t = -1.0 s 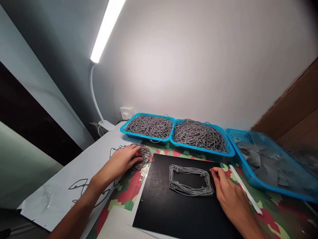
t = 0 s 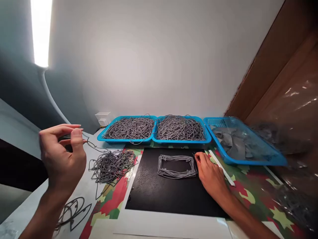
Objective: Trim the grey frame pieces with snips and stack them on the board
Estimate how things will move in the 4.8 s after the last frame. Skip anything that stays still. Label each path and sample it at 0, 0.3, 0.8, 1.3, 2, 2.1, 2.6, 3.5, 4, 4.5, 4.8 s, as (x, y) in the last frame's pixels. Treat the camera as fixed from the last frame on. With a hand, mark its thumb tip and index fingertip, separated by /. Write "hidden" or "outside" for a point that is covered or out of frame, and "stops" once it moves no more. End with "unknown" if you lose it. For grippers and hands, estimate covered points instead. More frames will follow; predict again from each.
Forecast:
red-handled snips: (198, 158) (198, 158) (204, 164) (201, 195) (205, 187) (205, 186) (206, 184) (204, 180) (206, 165) (201, 162) (208, 164)
grey frame piece: (95, 150) (98, 152) (179, 209) (173, 204) (174, 199) (174, 197) (174, 196) (174, 195) (176, 167) (176, 165) hidden
left hand: (111, 137)/(108, 138) (100, 131)/(99, 133) (175, 191)/(169, 198) (159, 181)/(152, 183) (158, 182)/(150, 183) (158, 181)/(150, 182) (161, 184)/(154, 184) (159, 183)/(155, 184) (159, 160)/(157, 160) (161, 153)/(159, 154) (139, 163)/(133, 165)
right hand: (198, 159)/(195, 160) (199, 159)/(196, 161) (196, 159)/(195, 162) (189, 203)/(195, 197) (197, 189)/(198, 191) (197, 187)/(198, 189) (197, 183)/(194, 182) (196, 180)/(197, 184) (195, 162)/(193, 162) (191, 155)/(192, 157) (199, 160)/(197, 160)

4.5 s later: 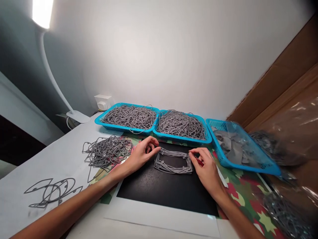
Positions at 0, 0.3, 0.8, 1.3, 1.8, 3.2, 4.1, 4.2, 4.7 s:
red-handled snips: (199, 161) (206, 164) (203, 165) (203, 164) (203, 166) (195, 203) (195, 187) (195, 185) (199, 184)
grey frame piece: hidden hidden hidden hidden (93, 139) (164, 205) (169, 201) (170, 197) (170, 191)
left hand: (161, 147)/(158, 147) (137, 153)/(130, 155) (129, 154)/(122, 155) (125, 145)/(118, 150) (86, 110)/(88, 119) (144, 200)/(140, 195) (148, 186)/(145, 188) (148, 182)/(146, 184) (155, 177)/(150, 179)
right hand: (191, 153)/(190, 154) (198, 158)/(196, 158) (196, 160)/(193, 160) (196, 160)/(194, 159) (196, 161)/(194, 160) (196, 203)/(194, 206) (188, 184)/(189, 190) (190, 182)/(190, 188) (192, 183)/(191, 185)

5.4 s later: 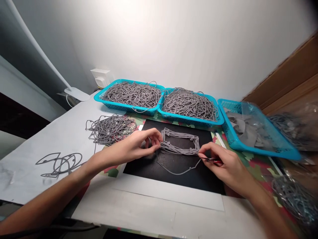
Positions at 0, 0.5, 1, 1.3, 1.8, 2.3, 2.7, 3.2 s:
red-handled snips: (213, 160) (212, 143) (208, 145) (209, 145) (210, 146) (207, 147) stops
grey frame piece: (179, 161) (181, 141) hidden hidden hidden hidden hidden hidden
grey frame piece: hidden hidden hidden hidden (95, 116) (91, 112) (90, 96) (69, 77)
left hand: (159, 146)/(161, 145) (166, 128)/(164, 129) (150, 125)/(144, 125) (138, 127)/(131, 129) (78, 79)/(75, 94) (83, 76)/(72, 82) (84, 45)/(69, 50) (64, 21)/(45, 22)
right hand: (201, 156)/(200, 156) (201, 137)/(198, 137) (201, 140)/(198, 137) (203, 140)/(200, 138) (203, 142)/(200, 140) (201, 143)/(199, 142) stops

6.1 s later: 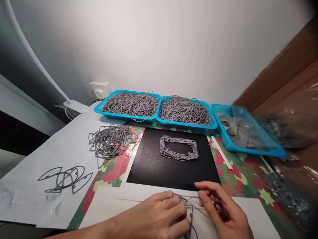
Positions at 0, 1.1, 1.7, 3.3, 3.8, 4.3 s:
red-handled snips: hidden (253, 192) (233, 163) hidden hidden hidden
grey frame piece: (196, 209) (215, 198) (189, 183) (178, 173) stops
grey frame piece: (187, 219) (115, 155) (117, 162) stops
left hand: (184, 238)/(188, 232) (109, 135)/(104, 136) (181, 190)/(178, 198) outside outside (185, 192)/(182, 200)

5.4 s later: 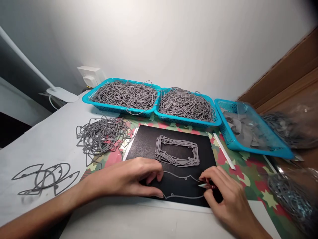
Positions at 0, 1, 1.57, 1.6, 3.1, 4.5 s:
red-handled snips: (209, 187) (206, 182) (212, 179) (211, 180) (208, 187) (213, 154)
grey frame piece: (183, 186) (178, 185) (181, 185) (180, 184) (177, 184) hidden
left hand: (162, 197)/(153, 187) (156, 181)/(144, 178) (158, 172)/(148, 171) (158, 170)/(148, 170) (158, 172)/(150, 171) (115, 161)/(111, 163)
right hand: (209, 183)/(201, 182) (198, 175)/(200, 181) (202, 172)/(204, 178) (201, 173)/(203, 178) (200, 180)/(195, 178) (203, 146)/(202, 146)

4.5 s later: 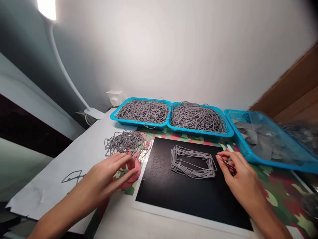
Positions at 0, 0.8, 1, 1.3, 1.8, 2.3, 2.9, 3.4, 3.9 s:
red-handled snips: (229, 166) (225, 192) (225, 201) (223, 216) (225, 214) (227, 212) (225, 200) (235, 199) (234, 202)
grey frame piece: (130, 169) (160, 220) (159, 213) (175, 216) (182, 226) (189, 216) (194, 205) (197, 202) (197, 202)
left hand: (138, 169)/(134, 171) (152, 219)/(149, 223) (159, 194)/(157, 198) (169, 203)/(166, 197) (169, 196)/(167, 201) (183, 196)/(184, 195) (157, 201)/(167, 219) (169, 189)/(167, 187) (173, 186)/(169, 188)
right hand: (217, 157)/(216, 157) (161, 222)/(157, 210) (176, 208)/(177, 215) (200, 199)/(197, 205) (206, 219)/(203, 214) (217, 205)/(218, 213) (214, 192)/(218, 202) (217, 192)/(221, 193) (222, 194)/(221, 195)

